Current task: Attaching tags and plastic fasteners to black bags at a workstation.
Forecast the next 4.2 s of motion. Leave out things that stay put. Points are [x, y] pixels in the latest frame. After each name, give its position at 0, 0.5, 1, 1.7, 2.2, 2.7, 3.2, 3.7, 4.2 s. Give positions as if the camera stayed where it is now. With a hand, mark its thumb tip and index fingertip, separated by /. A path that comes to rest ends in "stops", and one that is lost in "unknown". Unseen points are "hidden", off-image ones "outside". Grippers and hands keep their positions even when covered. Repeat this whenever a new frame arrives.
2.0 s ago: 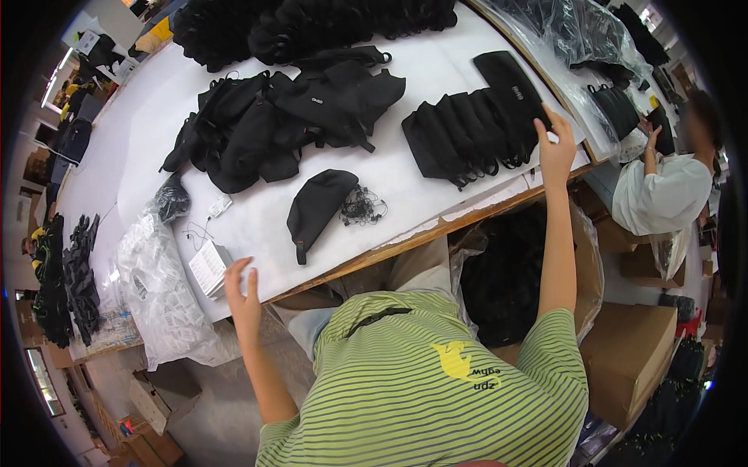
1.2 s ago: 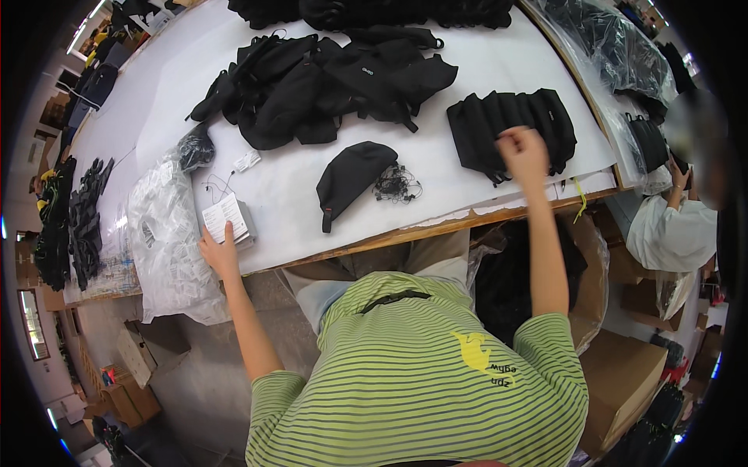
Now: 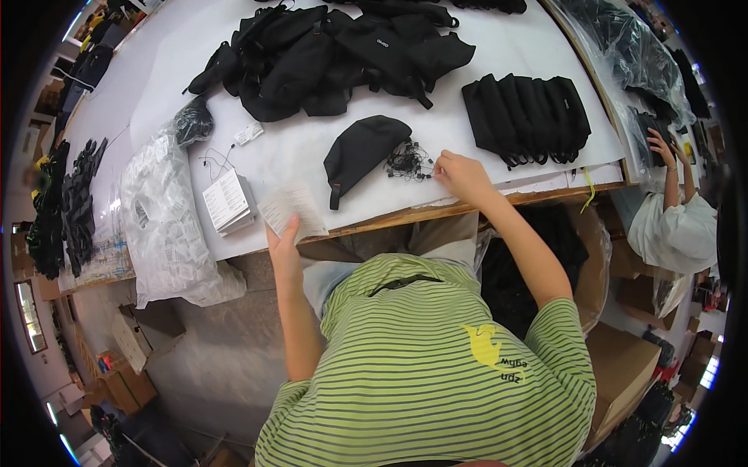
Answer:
black zip pouch: [362, 151] [362, 151] [362, 151] [362, 151] [362, 151] [362, 151] [362, 151] [362, 151] [374, 172]
folded black and white hang tag: [292, 210] [296, 215] [310, 211] [344, 213] [377, 217] [386, 237] [394, 262] [395, 222] hidden
black string tag fastener: [432, 170] [452, 146] [448, 130] [452, 167] [423, 200] [406, 216] [407, 231] [398, 228] [385, 220]
left hand: [293, 213]/[278, 199] [316, 213]/[298, 201] [320, 211]/[312, 198] [351, 212]/[348, 204] [390, 219]/[386, 205] [394, 231]/[389, 221] [399, 235]/[399, 234] [357, 201]/[351, 202] [373, 221]/[374, 209]
right hand: [439, 174]/[444, 171] [473, 139]/[472, 138] [458, 127]/[460, 126] [456, 172]/[461, 167] [426, 202]/[431, 201] [408, 220]/[414, 211] [410, 233]/[408, 227] [399, 232]/[399, 236] [392, 226]/[394, 223]

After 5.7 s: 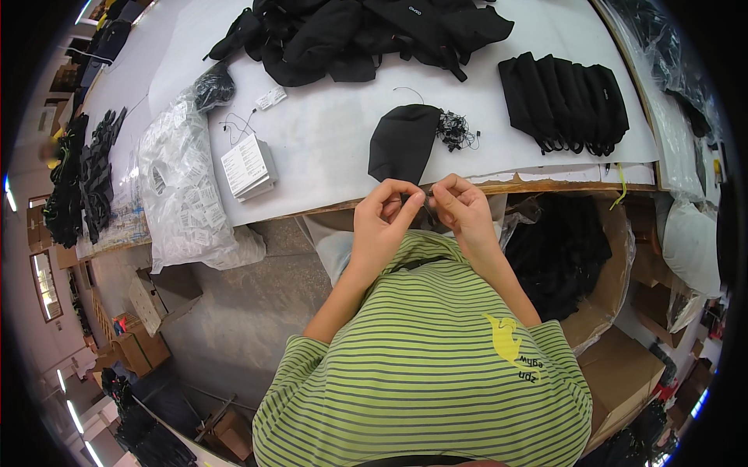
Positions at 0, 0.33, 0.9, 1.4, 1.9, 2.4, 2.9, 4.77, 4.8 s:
black zip pouch: [403, 144] [403, 145] [406, 150] [404, 164] [414, 210] [404, 216] [403, 219] [416, 256] [416, 256]
folded black and white hang tag: hidden hidden [449, 215] hidden hidden hidden hidden [508, 170] [503, 169]
black string tag fastener: [427, 195] [426, 202] [435, 224] hidden hidden hidden hidden [485, 210] [486, 210]
left hand: [418, 198]/[415, 194] [417, 200]/[413, 194] [429, 224]/[424, 219] [402, 196]/[413, 175] [385, 221]/[391, 207] [376, 222]/[388, 214] [379, 229]/[389, 212] [406, 267]/[399, 259] [406, 267]/[400, 260]
right hand: [436, 188]/[435, 192] [432, 194]/[434, 198] [449, 168]/[440, 173] [426, 174]/[431, 174] [431, 197]/[439, 194] [424, 214]/[428, 206] [430, 223]/[434, 214] [520, 149]/[504, 160] [510, 150]/[493, 164]

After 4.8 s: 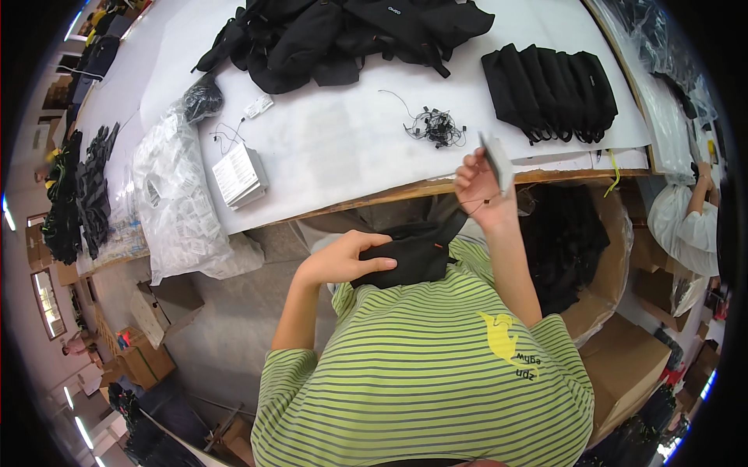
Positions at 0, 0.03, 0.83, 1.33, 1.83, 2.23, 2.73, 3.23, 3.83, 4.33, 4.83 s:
black zip pouch: [407, 253] [406, 253] [415, 232] [401, 233] [397, 222] [385, 192] [343, 160] [387, 196] [328, 168] [383, 177] [465, 195]
left hand: [397, 265]/[391, 258] [397, 265]/[391, 258] [412, 253]/[407, 238] [367, 155]/[369, 151] [282, 96]/[280, 96] [389, 160]/[379, 137] [330, 160]/[338, 140] [388, 182]/[391, 167] [317, 144]/[327, 134] [350, 182]/[314, 139] [373, 198]/[385, 186]
right hand: [507, 141]/[490, 153] [497, 142]/[480, 157] [415, 215]/[429, 212] [440, 247]/[439, 227] [446, 221]/[441, 208] [429, 178]/[421, 165] [436, 166]/[428, 168] [427, 130]/[430, 110] [410, 203]/[407, 190] [433, 184]/[412, 151] [497, 190]/[483, 166]

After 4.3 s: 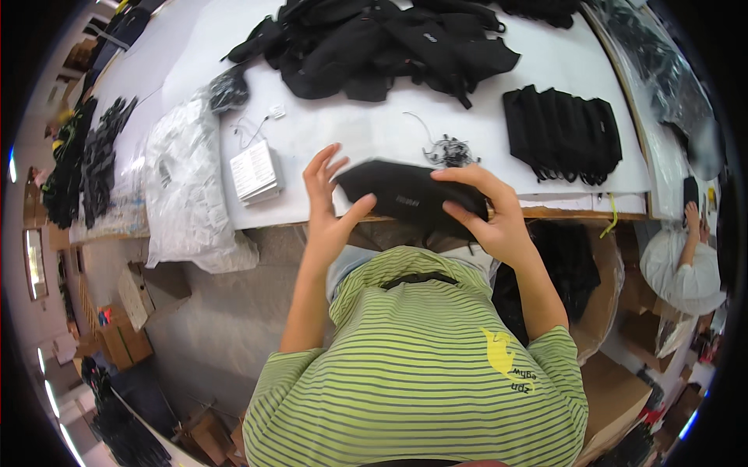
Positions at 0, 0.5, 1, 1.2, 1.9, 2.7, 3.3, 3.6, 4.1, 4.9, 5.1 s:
black zip pouch: [409, 196] [478, 221] [588, 121] [588, 116] [581, 114] stops
folded black and white hang tag: [252, 170] [252, 170] [252, 170] [252, 170] [252, 170] [252, 170] [252, 170] [250, 167] [247, 170] [359, 171] [371, 176]
black string tag fastener: hidden hidden hidden hidden hidden hidden [411, 119] [410, 117] [436, 101] [410, 177] [393, 160]
handful of white desiccant packets: hidden hidden hidden hidden hidden [135, 151] [333, 139] stops
left hand: [370, 197]/[340, 151] [389, 215]/[400, 206] [242, 176]/[234, 165] [196, 179]/[187, 173] [204, 159]/[197, 156] [148, 136]/[155, 143] [334, 134]/[308, 111] [252, 165]/[220, 164] [243, 170]/[230, 167] [373, 164]/[367, 161] [385, 174]/[374, 170]
right hand: [449, 209]/[436, 176] [504, 220]/[494, 197] [589, 139]/[600, 120] [585, 142]/[591, 123] [555, 187]/[557, 173] [487, 145]/[484, 131] [420, 122]/[426, 120] [414, 118]/[417, 113] [438, 76]/[440, 77] [396, 156]/[399, 153] [394, 162]/[399, 156]

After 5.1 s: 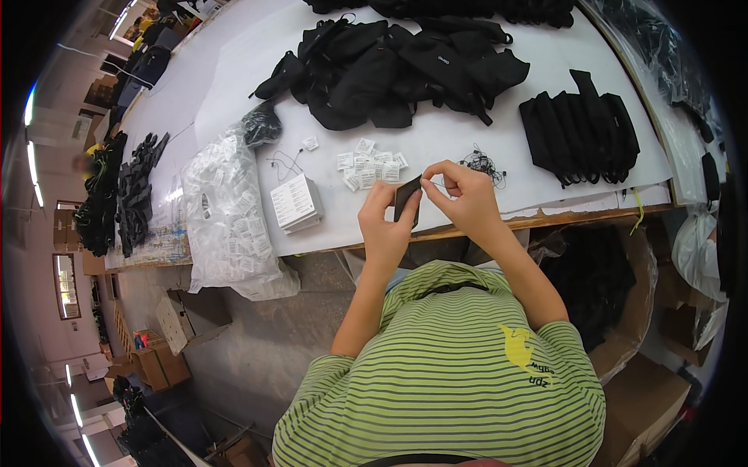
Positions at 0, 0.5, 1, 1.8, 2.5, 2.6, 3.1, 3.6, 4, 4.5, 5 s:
black zip pouch: hidden hidden [435, 87] [430, 160] [425, 170] [426, 170] [426, 174] stops
folded black and white hang tag: [407, 198] [445, 233] [481, 213] hidden hidden hidden hidden [432, 215] [433, 228] stops
black string tag fastener: [425, 182] [437, 204] [491, 204] [436, 191] [427, 211] [429, 213] [424, 214] [425, 205] [437, 212] stops
left hand: [419, 196]/[409, 192] [427, 198]/[428, 201] [446, 91]/[436, 93] [429, 201]/[430, 197] [417, 213]/[418, 207] [419, 213]/[419, 206] [417, 219]/[416, 212] [399, 205]/[396, 203] [429, 215]/[428, 212] [428, 218]/[426, 219] [428, 218]/[426, 218]
right hand: [427, 184]/[430, 178] [442, 201]/[443, 205] [492, 204]/[489, 208] [444, 195]/[445, 190] [432, 219]/[432, 210] [434, 219]/[433, 210] [433, 220]/[433, 212] [453, 198]/[455, 193] [444, 202]/[446, 207] [441, 205]/[439, 207] [440, 207]/[438, 208]

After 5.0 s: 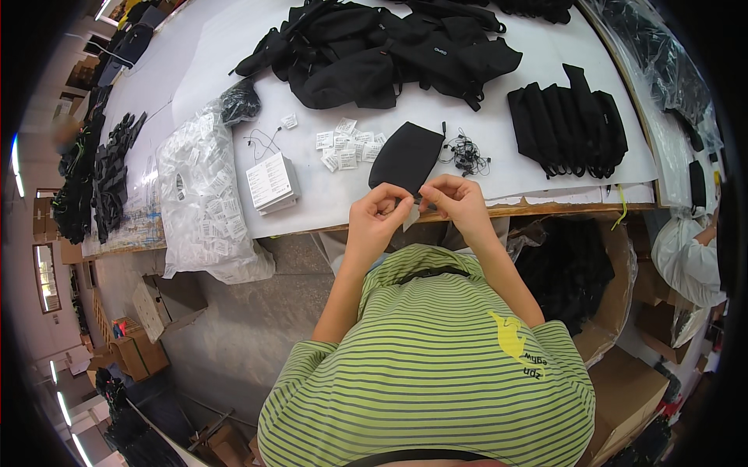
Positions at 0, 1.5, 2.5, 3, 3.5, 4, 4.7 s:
black zip pouch: [407, 158] [403, 173] [417, 197] [399, 192] [384, 214] [406, 245] [423, 266]
folded black and white hang tag: [413, 215] [437, 213] [481, 264] [454, 251] [456, 257] [534, 170] [486, 131]
black string tag fastener: [417, 196] hidden hidden [459, 225] [442, 219] [480, 194] [473, 196]
left hand: [410, 201]/[408, 202] [431, 233]/[430, 234] [399, 210]/[411, 194] [385, 210]/[383, 200] [365, 229]/[356, 221] [386, 253]/[380, 239] [410, 291]/[403, 275]
right hand: [423, 190]/[421, 192] [426, 179]/[423, 184] [441, 189]/[446, 183] [458, 219]/[446, 195] [457, 244]/[460, 211] [562, 186]/[517, 175] [490, 126]/[477, 131]

